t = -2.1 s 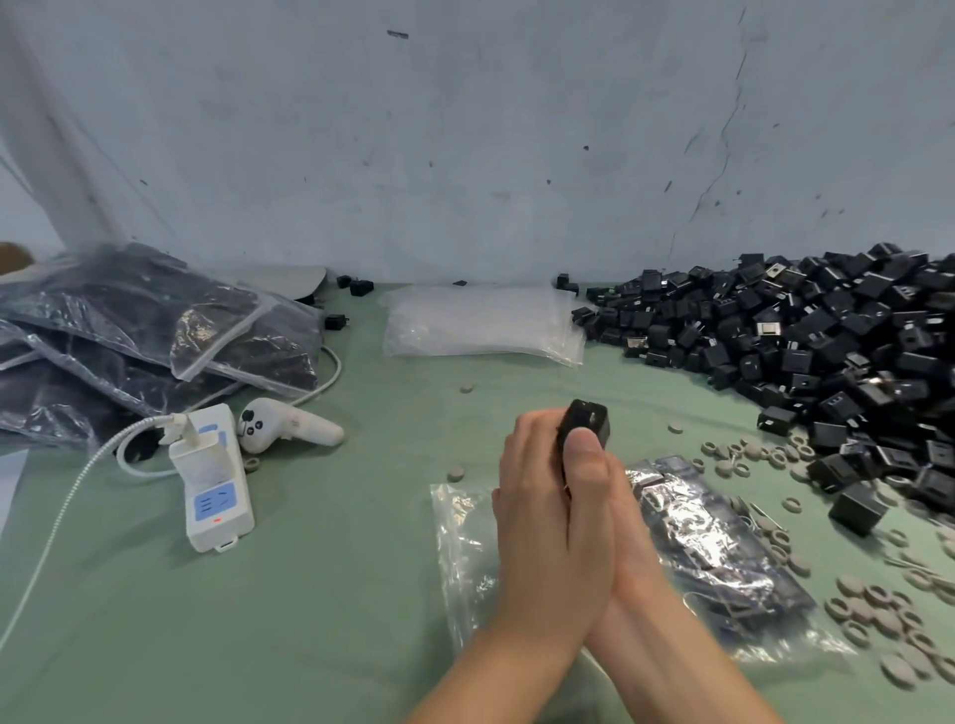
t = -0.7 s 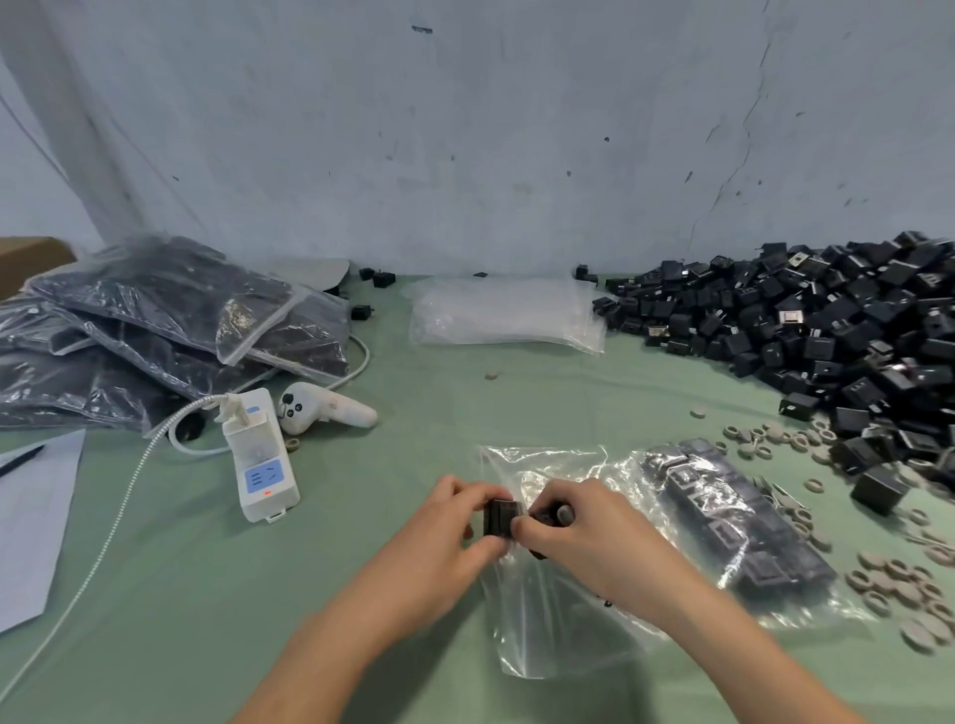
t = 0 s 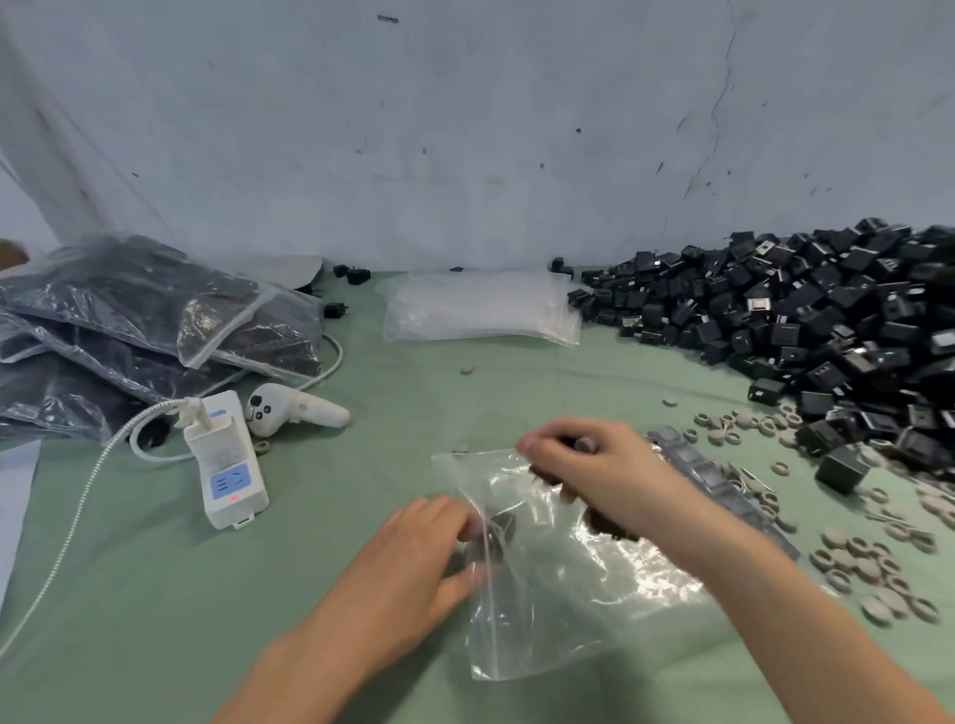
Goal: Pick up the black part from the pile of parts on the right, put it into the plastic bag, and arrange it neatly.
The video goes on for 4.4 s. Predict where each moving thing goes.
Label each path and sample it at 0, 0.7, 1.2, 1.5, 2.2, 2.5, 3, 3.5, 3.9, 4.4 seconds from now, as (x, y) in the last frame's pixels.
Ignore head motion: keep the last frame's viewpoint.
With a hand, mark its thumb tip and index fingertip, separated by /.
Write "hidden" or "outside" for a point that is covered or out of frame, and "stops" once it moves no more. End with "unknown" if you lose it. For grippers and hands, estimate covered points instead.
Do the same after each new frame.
clear zip bag holding black adapters: (612, 560) (605, 552) (606, 549) (610, 556) (612, 553) (612, 553) (612, 553) (613, 543) (622, 540) (632, 538)
black plug adapter: (497, 530) (558, 489) (603, 452) (617, 447) hidden hidden hidden hidden hidden hidden
handful of black plug adapters: (586, 481) (688, 445) (709, 448) (705, 451) (631, 457) (610, 487) (678, 445) (699, 442) (709, 438) (752, 447)
black plug adapter: hidden hidden hidden hidden hidden (578, 439) (430, 504) (539, 506) (583, 499) (631, 477)
left hand: (500, 567)/(476, 552) (557, 532)/(560, 509) (604, 495)/(606, 457) (607, 494)/(611, 456) (560, 423)/(570, 391) (580, 463)/(595, 414) (435, 509)/(432, 507) (552, 529)/(546, 497) (581, 525)/(582, 518) (631, 510)/(637, 490)
right hand: (521, 443)/(515, 449) (662, 387)/(641, 400) (685, 391)/(665, 404) (683, 392)/(662, 407) (608, 385)/(576, 424) (583, 389)/(539, 448) (647, 394)/(631, 395) (674, 392)/(655, 391) (689, 392)/(669, 389) (730, 400)/(715, 396)

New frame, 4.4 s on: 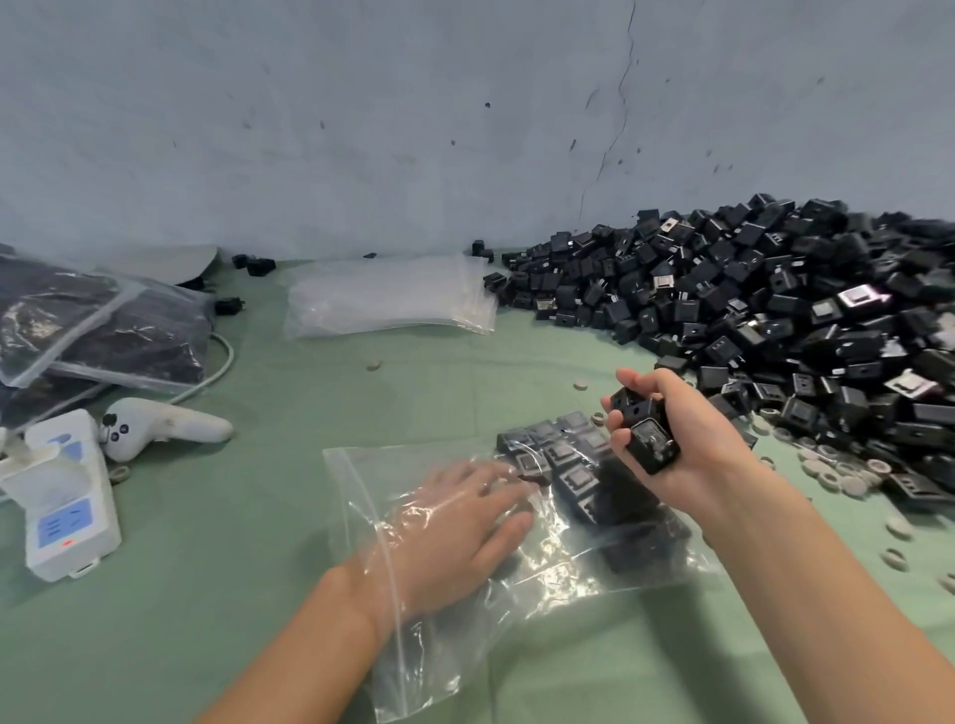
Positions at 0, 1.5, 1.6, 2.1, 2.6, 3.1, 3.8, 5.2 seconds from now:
clear zip bag holding black adapters: (515, 545) (453, 582) (453, 582) (453, 582) (457, 563) (479, 556) (503, 552) (485, 524)
handful of black plug adapters: (646, 430) (542, 461) (598, 421) (627, 419) (614, 427) (591, 434) (623, 450) (602, 442)
black plug adapter: hidden (403, 409) (375, 402) (273, 533) (402, 539) (453, 537) (522, 518) hidden
left hand: (527, 508)/(539, 484) (413, 419)/(411, 378) (383, 407)/(379, 371) (284, 538)/(289, 518) (409, 555)/(426, 527) (457, 560)/(473, 534) (508, 527)/(523, 500) (291, 408)/(311, 405)
right hand: (624, 384)/(610, 380) (498, 404)/(475, 404) (565, 382)/(566, 371) (604, 378)/(593, 367) (598, 387)/(594, 382) (573, 400)/(563, 389) (606, 411)/(594, 400) (580, 399)/(573, 405)

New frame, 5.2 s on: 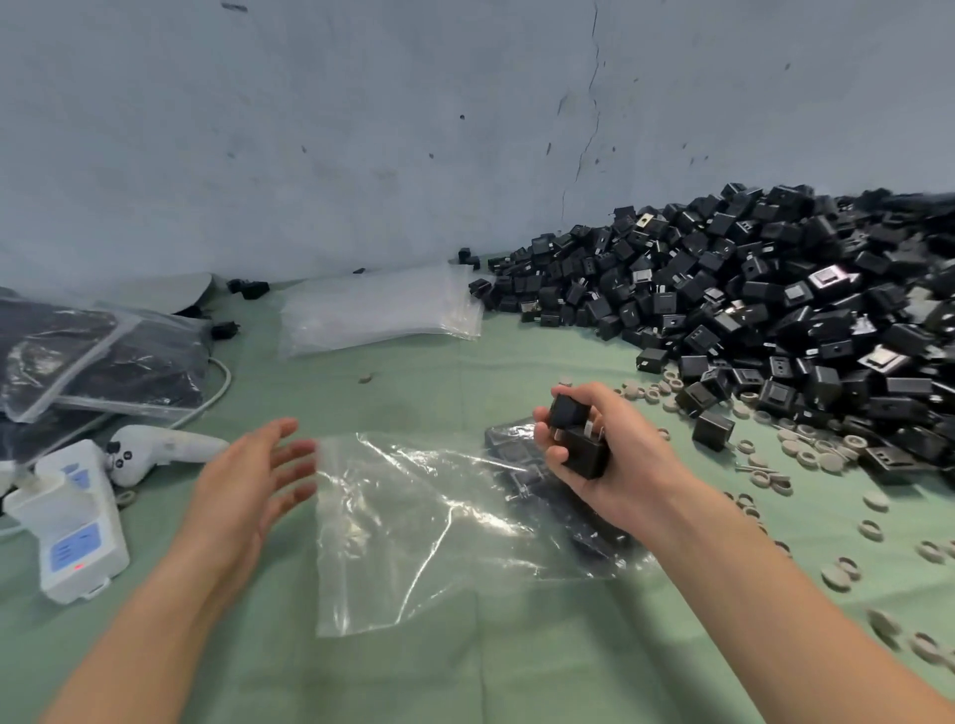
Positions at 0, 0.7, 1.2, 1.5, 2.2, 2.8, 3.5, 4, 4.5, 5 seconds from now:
clear zip bag holding black adapters: (470, 522) (443, 537) (410, 557) (410, 557) (440, 534) (447, 530) (444, 539) (476, 519) (446, 553) (461, 542)
handful of black plug adapters: (577, 436) (541, 455) (485, 508) (501, 487) (532, 446) (563, 441) hidden hidden hidden hidden
black plug adapter: hidden hidden (423, 444) (390, 456) (321, 552) (367, 532) (449, 528) (472, 532) (496, 536) (503, 535)
left hand: (281, 424)/(300, 420) (329, 515)/(302, 484) (347, 443)/(360, 424) (390, 447)/(387, 448) (327, 564)/(336, 542) (367, 555)/(384, 515) (439, 531)/(457, 511) unknown
right hand: (554, 396)/(549, 403) (522, 425)/(504, 432) (420, 449)/(412, 422) (378, 479)/(372, 419) (510, 400)/(494, 400) (540, 399)/(527, 393) (446, 490)/(436, 470) (326, 566)/(315, 540) (460, 428)/(431, 414) (546, 440)/(528, 442)

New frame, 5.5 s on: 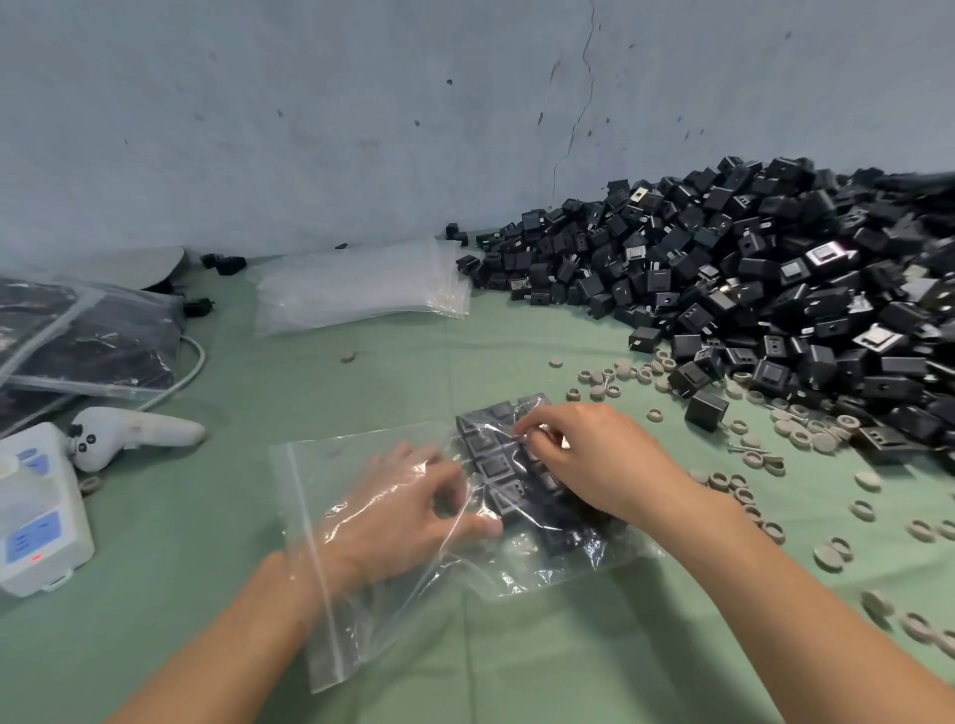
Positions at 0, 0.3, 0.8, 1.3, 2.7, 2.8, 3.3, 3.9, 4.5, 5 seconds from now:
clear zip bag holding black adapters: (455, 522) (446, 521) (430, 541) (430, 541) (441, 525) (445, 526) (446, 529) (440, 527) (443, 519) (424, 537)
handful of black plug adapters: hidden (580, 429) (506, 417) hidden hidden hidden hidden hidden hidden hidden
black plug adapter: hidden hidden hidden (318, 490) (449, 544) (460, 554) (492, 563) (519, 546) hidden hidden
left hand: (505, 522)/(451, 514) (401, 467)/(410, 477) (235, 414)/(261, 419) (351, 496)/(345, 460) (436, 557)/(458, 521) (444, 568)/(456, 532) (480, 580)/(473, 545) (497, 563)/(482, 550) (509, 563)/(471, 548) (283, 476)/(337, 553)
right hand: (535, 426)/(512, 429) (555, 387)/(528, 378) (496, 398)/(484, 363) (383, 473)/(367, 423) (530, 443)/(506, 414) (531, 443)/(509, 415) (520, 456)/(504, 425) (520, 455)/(502, 423) (489, 482)/(475, 436) (486, 489)/(470, 433)

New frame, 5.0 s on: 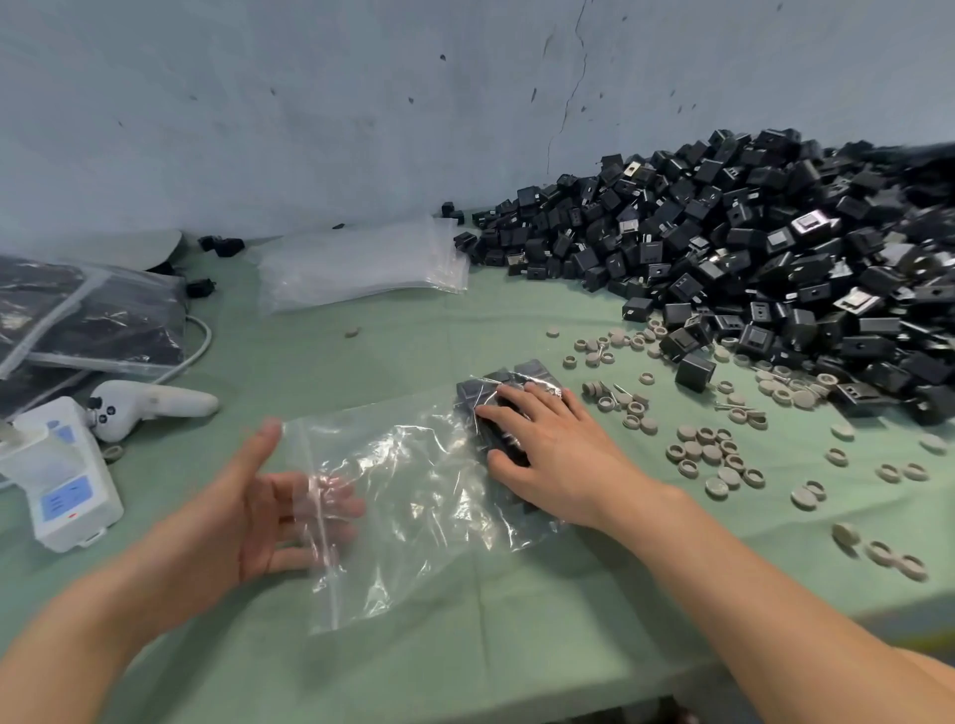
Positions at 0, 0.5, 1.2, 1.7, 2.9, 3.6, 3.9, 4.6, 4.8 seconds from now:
clear zip bag holding black adapters: (433, 493) (419, 467) (432, 455) stops
handful of black plug adapters: hidden hidden hidden hidden hidden (682, 333) (669, 339) (629, 309) (577, 315)
left hand: (301, 435)/(354, 505) (289, 477)/(280, 515) (252, 439)/(252, 417) (395, 344)/(379, 298) (705, 312)/(683, 294) (703, 309)/(689, 322) (705, 301)/(698, 313) (634, 222)/(638, 241) (572, 220)/(573, 242)
right hand: (489, 445)/(474, 396) (480, 438)/(472, 394) (488, 395)/(482, 365) (675, 332)/(667, 310) (740, 336)/(734, 328) (725, 344)/(717, 336) (709, 325)/(691, 321) (652, 307)/(646, 298) (595, 308)/(588, 306)

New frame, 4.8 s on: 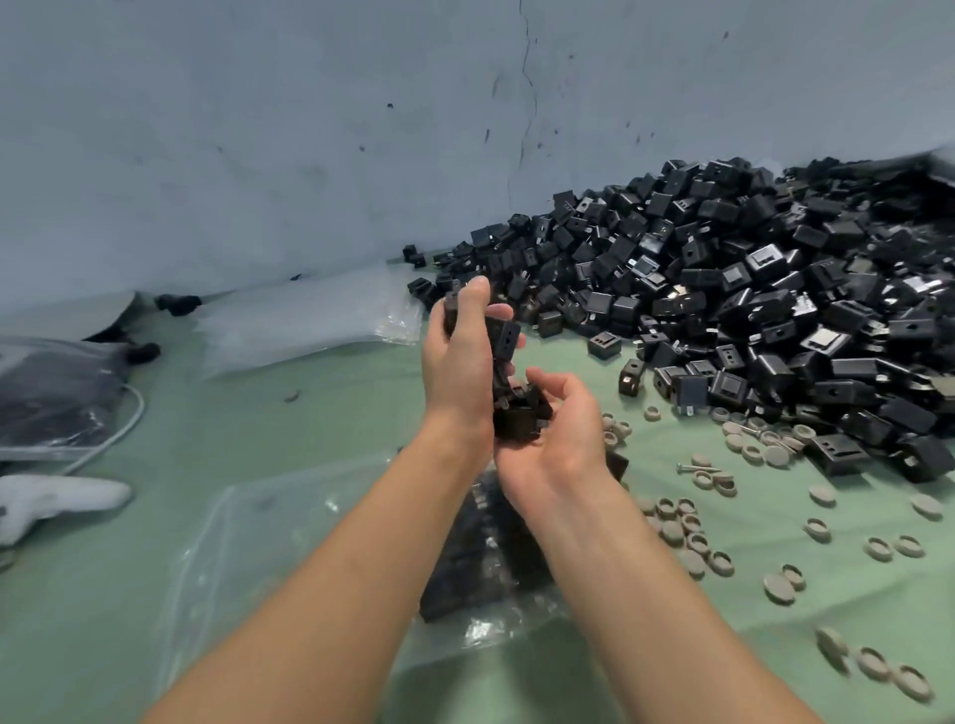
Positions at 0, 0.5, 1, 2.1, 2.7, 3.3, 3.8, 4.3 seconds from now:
clear zip bag holding black adapters: (358, 560) (358, 560) (358, 560) (383, 551) (387, 562) (386, 563) (383, 580) (387, 578)
handful of black plug adapters: (504, 381) (370, 490) (384, 483) (463, 448) (438, 450) (455, 431) (451, 430) (459, 434)
black plug adapter: (455, 313) (313, 411) (12, 442) (208, 584) (223, 552) (260, 519) (275, 523) (287, 506)
left hand: (486, 279)/(492, 301) (337, 380)/(364, 400) (58, 410)/(65, 428) (214, 567)/(233, 559) (234, 572)/(252, 529) (278, 528)/(287, 502) (258, 560)/(270, 536) (266, 558)/(284, 527)
right hand: (526, 371)/(521, 367) (395, 444)/(352, 449) (397, 438)/(356, 434) (468, 407)/(436, 406) (436, 406)/(404, 412) (456, 392)/(423, 393) stops

